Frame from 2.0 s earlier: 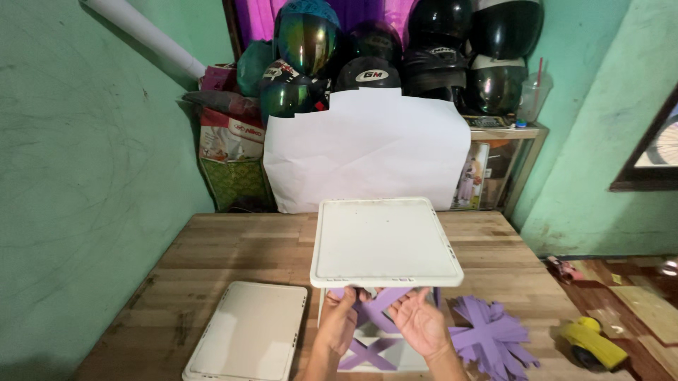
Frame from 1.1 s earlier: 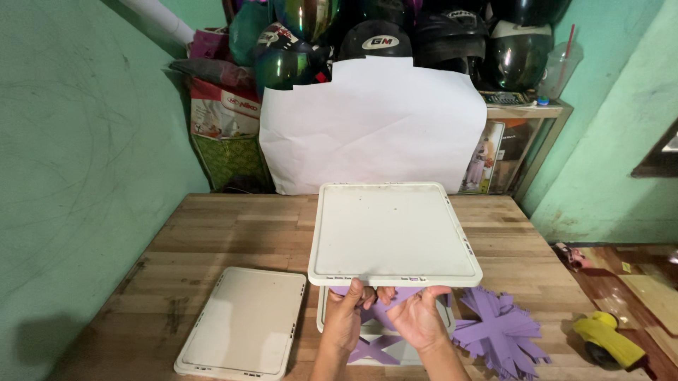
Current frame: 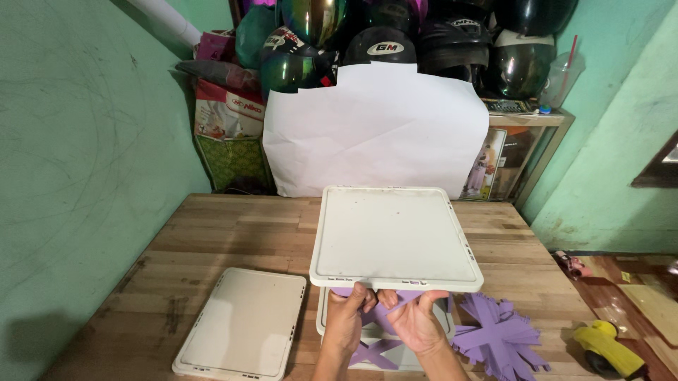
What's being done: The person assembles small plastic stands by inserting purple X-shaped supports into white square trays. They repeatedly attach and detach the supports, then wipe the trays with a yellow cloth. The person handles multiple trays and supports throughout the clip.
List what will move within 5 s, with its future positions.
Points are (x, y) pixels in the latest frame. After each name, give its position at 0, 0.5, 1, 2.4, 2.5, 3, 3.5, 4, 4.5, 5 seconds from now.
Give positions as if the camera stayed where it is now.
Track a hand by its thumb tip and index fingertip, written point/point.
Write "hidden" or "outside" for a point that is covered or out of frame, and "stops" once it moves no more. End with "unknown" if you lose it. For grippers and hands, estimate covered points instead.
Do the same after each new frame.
white square tray: (392, 237) (393, 237) (396, 238) (391, 238) (389, 238) (394, 227) (392, 232) (395, 239) (376, 247) (389, 244)
white and purple tiered stand: (379, 338) (379, 337) (378, 341) (371, 336) (371, 336) (372, 331) (375, 336) (379, 341) (349, 325) (380, 335)
left hand: (359, 280)/(365, 288) (359, 279)/(364, 294) (308, 286)/(351, 275) (309, 284)/(352, 277) (310, 282)/(352, 279) (330, 278)/(356, 300) (326, 278)/(352, 272) (341, 294)/(373, 297) (423, 342)/(401, 306) (368, 322)/(352, 295)
right hand: (448, 286)/(397, 291) (448, 287)/(394, 287) (455, 289)/(408, 282) (452, 288)/(400, 279) (452, 287)/(398, 279) (450, 274)/(399, 275) (434, 293)/(400, 282) (398, 301)/(408, 293) (429, 288)/(431, 267) (463, 267)/(463, 252)

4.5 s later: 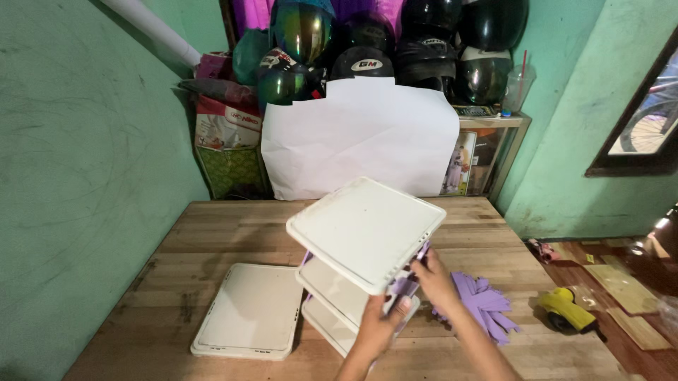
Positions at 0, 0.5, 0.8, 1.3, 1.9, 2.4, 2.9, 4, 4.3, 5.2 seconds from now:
white square tray: (367, 230) (379, 231) (378, 227) (378, 224) (398, 224) (382, 227) (388, 225) (389, 226) (386, 229) (391, 233)
white and purple tiered stand: (347, 296) (375, 309) (370, 305) (373, 299) (388, 291) (375, 308) (382, 306) (392, 310) stops
left hand: (409, 300)/(390, 276) (364, 292)/(349, 272) (327, 275)/(309, 262) (322, 294)/(316, 274) (388, 316)/(380, 311) (359, 289)/(353, 284) (367, 286)/(365, 278) (343, 264)/(374, 258) (347, 268)/(374, 261) (344, 273)/(390, 270)
right hand: (413, 262)/(415, 246) (441, 245)/(441, 233) (432, 284)/(439, 276) (411, 315)/(419, 305) (395, 305)/(402, 301) (416, 310)/(415, 297) (430, 300)/(427, 289) (468, 270)/(421, 256) (463, 276)/(419, 263) (479, 287)/(423, 281)

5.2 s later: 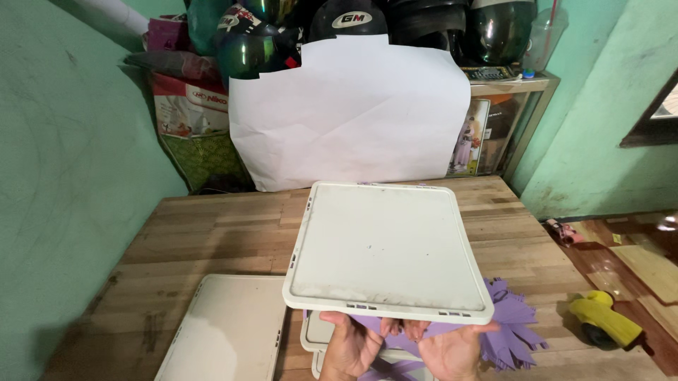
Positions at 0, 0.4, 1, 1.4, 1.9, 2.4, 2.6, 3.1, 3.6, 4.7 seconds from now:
white square tray: (386, 249) (380, 240) (383, 238) (384, 237) (365, 254) (376, 235) (376, 235) (368, 239) stops
white and purple tiered stand: (387, 357) (385, 356) (361, 350) (369, 344) (366, 366) (378, 343) (380, 346) (368, 360) (365, 349) (366, 350)
purple X-shaped support: (303, 308) (304, 305) (305, 304) (307, 291) (352, 344) (385, 320) (387, 319) (374, 328) stops
left hand: (323, 309)/(384, 300) (322, 303)/(374, 299) (308, 312)/(340, 307) (304, 331)/(315, 323) (292, 342)/(314, 326) (369, 333)/(365, 320) (373, 328)/(372, 320) (347, 322)/(348, 302) (292, 300)/(327, 287) (290, 298)/(351, 311)
right hand: (504, 323)/(429, 313) (460, 327)/(419, 305) (367, 328)/(430, 317) (404, 321)/(455, 289) (439, 263)/(430, 249) (428, 265)/(430, 245) (434, 267)/(423, 258) (466, 294)/(392, 289) (466, 287)/(389, 280) (473, 296)/(398, 288)

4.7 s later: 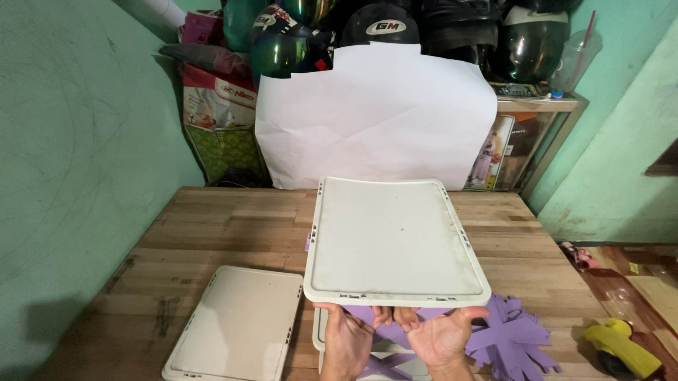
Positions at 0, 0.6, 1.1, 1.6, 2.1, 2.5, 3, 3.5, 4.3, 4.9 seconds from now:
white square tray: (392, 240) (391, 240) (394, 244) (394, 244) (391, 245) (380, 252) (359, 255) (365, 253) stops
white and purple tiered stand: (386, 351) (384, 351) (388, 355) (385, 355) (384, 359) outside (343, 378) (345, 371) (344, 379) (342, 372)
purple X-shaped support: (391, 327) (390, 327) (395, 332) (390, 331) (388, 337) (378, 342) (341, 339) (349, 337) (347, 349) (351, 340)
left hand: (315, 293)/(373, 312) (314, 293)/(372, 311) (324, 301)/(371, 295) (315, 299)/(368, 298) (341, 308)/(350, 288) (348, 302)/(353, 292) (313, 296)/(324, 286) (297, 296)/(315, 276) (301, 291)/(323, 291) (330, 291)/(337, 288)
right hand: (495, 309)/(419, 295) (494, 307)/(418, 309) (482, 310)/(423, 313) (483, 313)/(418, 319) (464, 311)/(450, 307) (371, 330)/(361, 305) (332, 320)/(327, 300) (337, 316)/(336, 293) (341, 319)/(340, 299) (341, 321)/(347, 302)

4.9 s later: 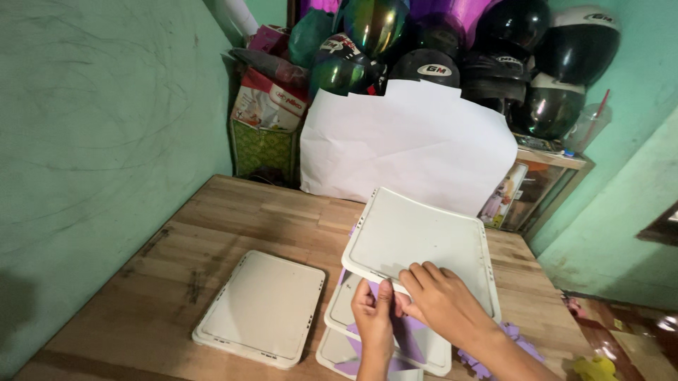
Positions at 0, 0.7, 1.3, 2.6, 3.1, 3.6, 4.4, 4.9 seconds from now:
white square tray: (425, 249) (423, 245) (425, 251) (440, 256) (442, 256) (440, 255) (429, 246) (463, 255)
white and purple tiered stand: (394, 345) (392, 346) (392, 339) (388, 334) (388, 332) (382, 331) (383, 326) (390, 332)
purple X-shaped support: (399, 323) (395, 323) (395, 323) (394, 314) (396, 305) (398, 311) (393, 315) (409, 318)
left hand: (387, 278)/(391, 278) (384, 273)/(383, 290) (372, 311)/(359, 300) (442, 310)/(426, 305) (426, 309)/(412, 290) (440, 304)/(434, 300) (439, 304)/(431, 309) (446, 309)/(445, 318)
right hand: (400, 301)/(409, 285) (397, 297)/(406, 283) (451, 315)/(455, 295) (455, 321)/(458, 304) (474, 313)/(453, 305) (448, 300)/(429, 297) (468, 289)/(437, 296) (504, 300)/(481, 283)

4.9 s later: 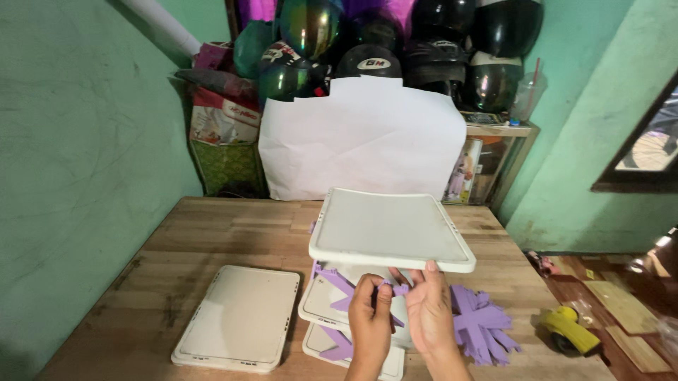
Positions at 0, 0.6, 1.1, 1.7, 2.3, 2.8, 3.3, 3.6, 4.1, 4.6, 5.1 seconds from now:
white square tray: (389, 229) (400, 222) (375, 244) (266, 236) (239, 305) (245, 308) (246, 301) stops
white and purple tiered stand: (351, 313) (356, 311) (363, 300) stops
purple X-shaped support: (355, 295) (367, 296) (363, 293) (359, 289) (348, 293) (348, 295) (345, 295) (382, 300) (503, 298) (491, 309) (480, 317)
left hand: (387, 281)/(388, 290) (392, 284)/(391, 282) (382, 293)/(378, 283) (230, 289)/(238, 291) (208, 338)/(214, 338) (216, 342)/(212, 348) (303, 318)/(297, 303) (351, 303)/(343, 279) (470, 321)/(459, 316) (481, 336)/(470, 314) (457, 331)/(456, 308)
right hand: (433, 263)/(415, 252) (461, 278)/(439, 255) (425, 290)/(407, 279) (357, 315)/(359, 308) (353, 331)/(349, 327) (351, 338)/(349, 332) (369, 321)/(368, 319) (438, 311)/(442, 302) (546, 322)/(544, 297) (511, 352)/(512, 338) (491, 358)/(496, 341)

